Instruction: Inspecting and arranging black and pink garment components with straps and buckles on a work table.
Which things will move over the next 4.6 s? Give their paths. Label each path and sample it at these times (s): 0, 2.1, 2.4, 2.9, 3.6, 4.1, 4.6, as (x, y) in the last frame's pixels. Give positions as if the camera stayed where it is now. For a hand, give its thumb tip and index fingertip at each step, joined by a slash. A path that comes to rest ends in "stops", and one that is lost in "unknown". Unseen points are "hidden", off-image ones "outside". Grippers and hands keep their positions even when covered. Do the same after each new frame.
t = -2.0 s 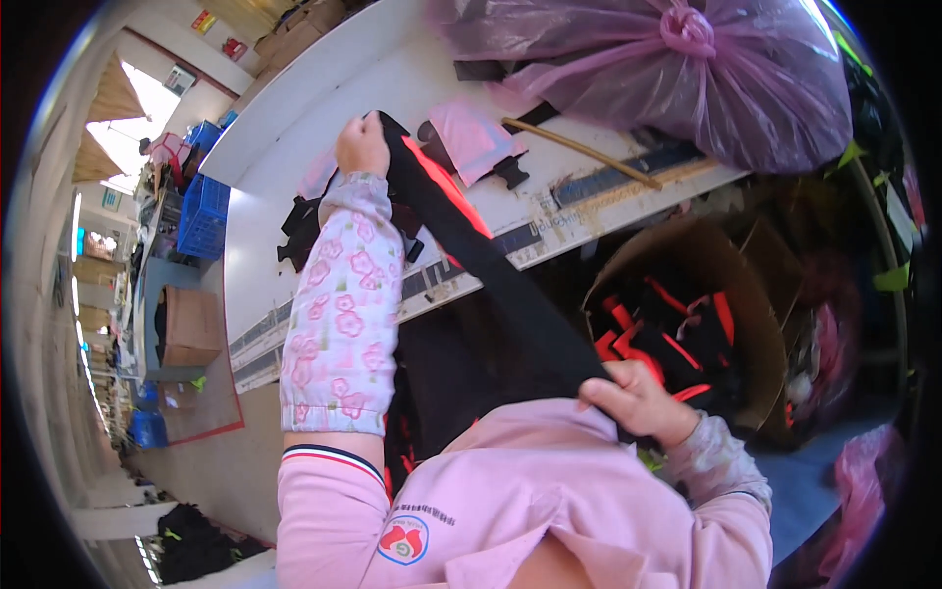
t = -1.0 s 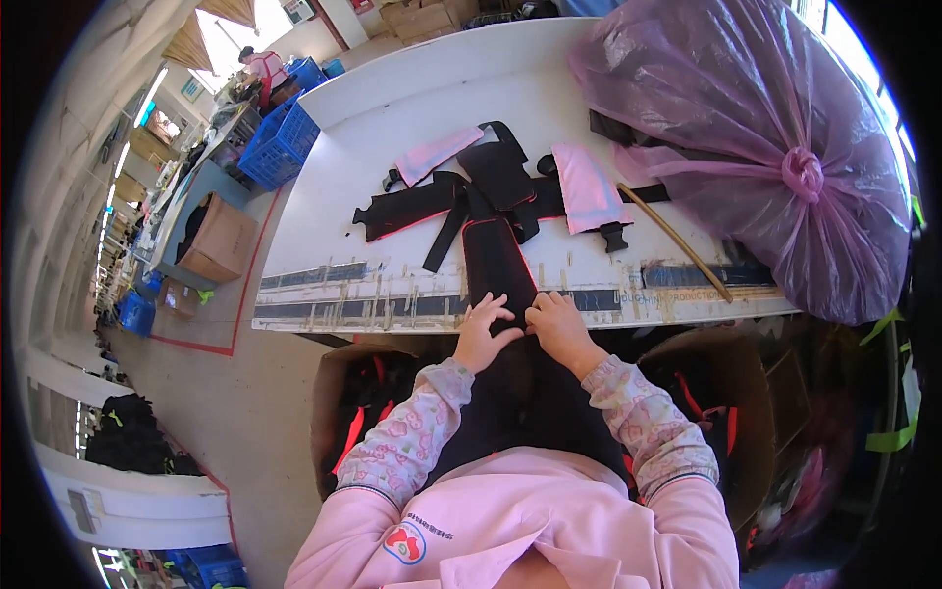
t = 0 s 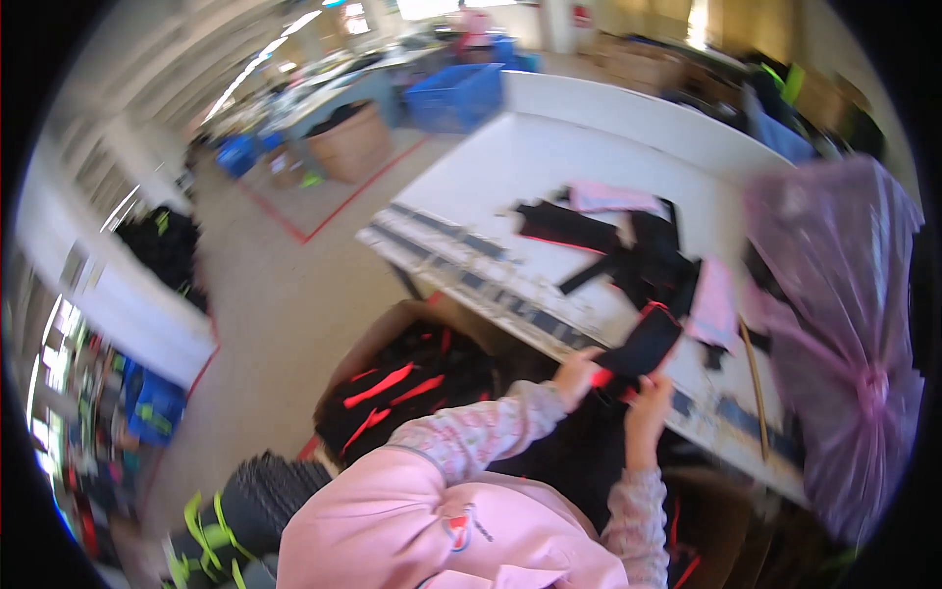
black and neon-red strap pad: (639, 348) (671, 403) (686, 380) (661, 394) (670, 432) (676, 333) (647, 286)
left hand: (604, 374)/(618, 362) (643, 382)/(651, 388) (640, 398)/(649, 401) (631, 396)/(644, 397) (653, 421)/(657, 424) (667, 321)/(662, 331) (654, 250)/(643, 245)
right hand: (650, 383)/(652, 383) (716, 392)/(705, 399) (715, 415)/(712, 415) (708, 404)/(697, 395) (699, 414)/(689, 423) (659, 366)/(677, 361) (624, 375)/(611, 394)

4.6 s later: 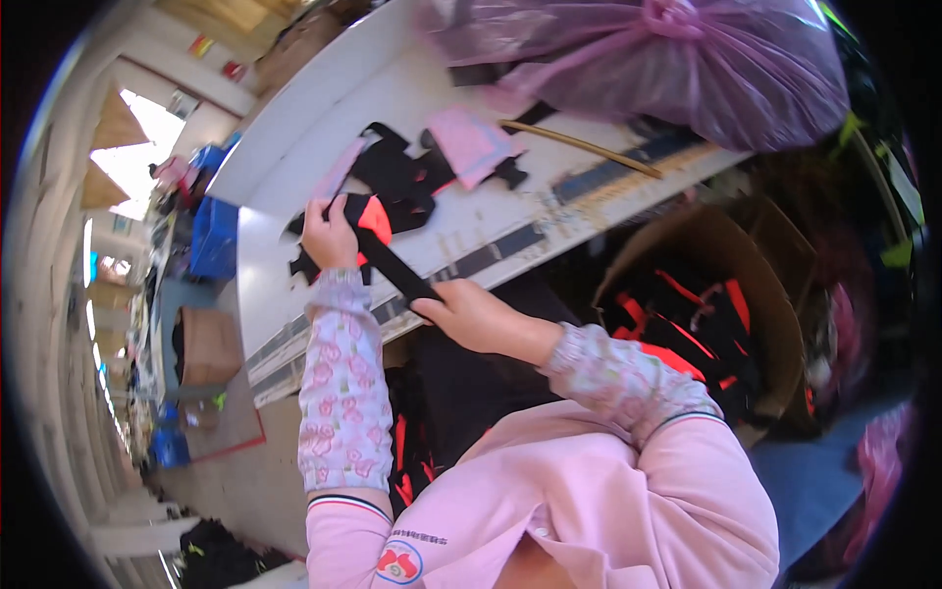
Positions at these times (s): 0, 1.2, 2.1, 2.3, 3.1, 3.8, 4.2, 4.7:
black and neon-red strap pad: (365, 228) (647, 347) hidden hidden hidden hidden hidden hidden
black and neon-red strap pad: (386, 169) (387, 181) (461, 244) (460, 237) (464, 245) (468, 248) (471, 233) (475, 227)
left hand: (350, 197)/(341, 204) (424, 232)/(414, 223) (398, 230)/(388, 218) (484, 304)/(464, 269) (473, 284)/(457, 271) (448, 271)/(461, 258) (454, 260)/(453, 263) (419, 260)/(434, 256)
right hand: (419, 304)/(439, 320) (622, 327)/(619, 308) (475, 271)/(483, 226) (499, 291)/(485, 252) (498, 241)/(498, 240) (500, 234)/(494, 229) (490, 223)/(465, 220) (508, 221)/(507, 208)

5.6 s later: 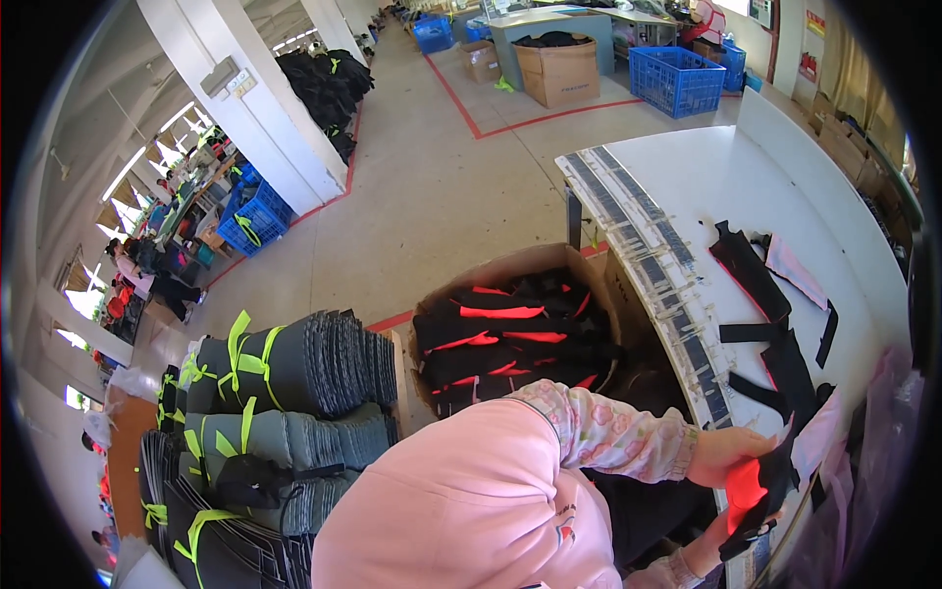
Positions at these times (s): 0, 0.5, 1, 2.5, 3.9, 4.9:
black and neon-red strap pad: (758, 489) (762, 457) (730, 479) hidden hidden hidden
pink-backed black pad with buckle: (817, 434) (817, 434) (817, 434) (817, 434) (746, 444) (761, 443)
left hand: (781, 440)/(776, 459) (782, 446)/(758, 438) (756, 476)/(751, 460) (754, 415)/(774, 384) (694, 489)/(725, 470) (736, 453)/(746, 457)
right hand: (752, 500)/(779, 509) (762, 489)/(747, 461) (713, 486)/(724, 479) (720, 540)/(733, 536) (702, 501)/(725, 488) (755, 490)/(764, 483)

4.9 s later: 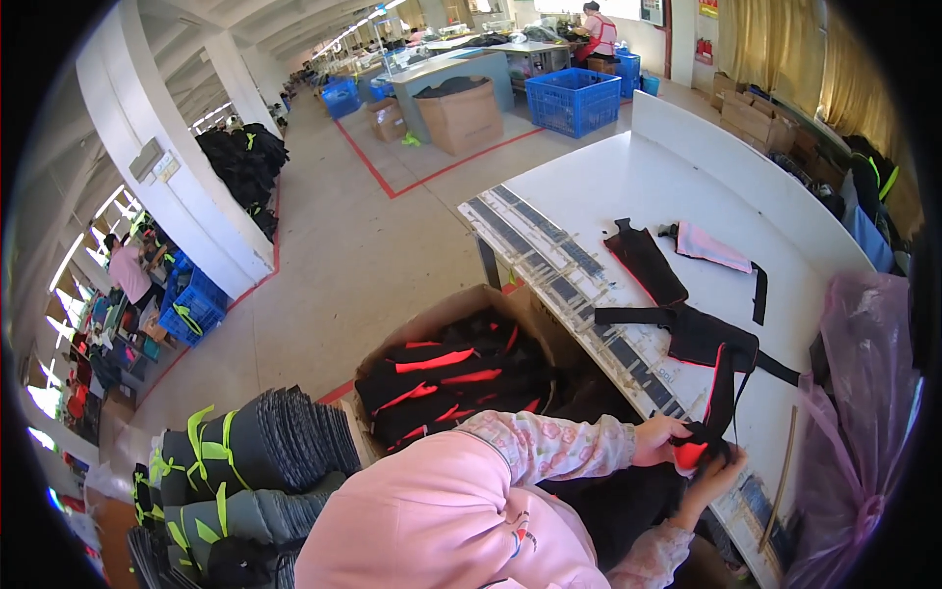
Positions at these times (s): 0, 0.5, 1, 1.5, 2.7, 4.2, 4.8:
pink-backed black pad with buckle: (715, 412) (717, 433) (737, 430) (719, 445) (726, 407) hidden hidden
black red-edged pad with strap: (706, 339) (706, 339) (706, 339) (706, 339) (706, 339) (705, 420) (706, 421)
left hand: (690, 430)/(703, 430) (703, 418)/(707, 427) (693, 424)/(703, 431) (678, 426)/(688, 439) (735, 412)/(725, 406) (664, 472)/(686, 447) (677, 453)/(692, 440)
right hand: (725, 455)/(732, 446) (737, 450)/(738, 424) (724, 466)/(728, 474) (745, 474)/(738, 471) (696, 433)/(712, 435) (673, 472)/(686, 468) (704, 468)/(709, 458)

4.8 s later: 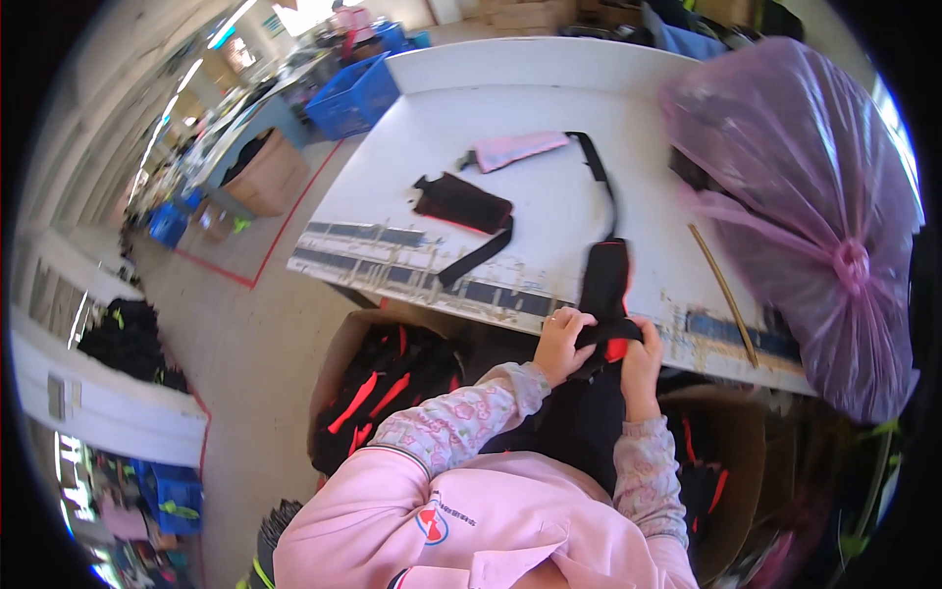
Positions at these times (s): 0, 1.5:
left hand: (592, 342)/(595, 323) (571, 295)/(592, 297)
right hand: (630, 337)/(627, 326) (635, 310)/(623, 311)

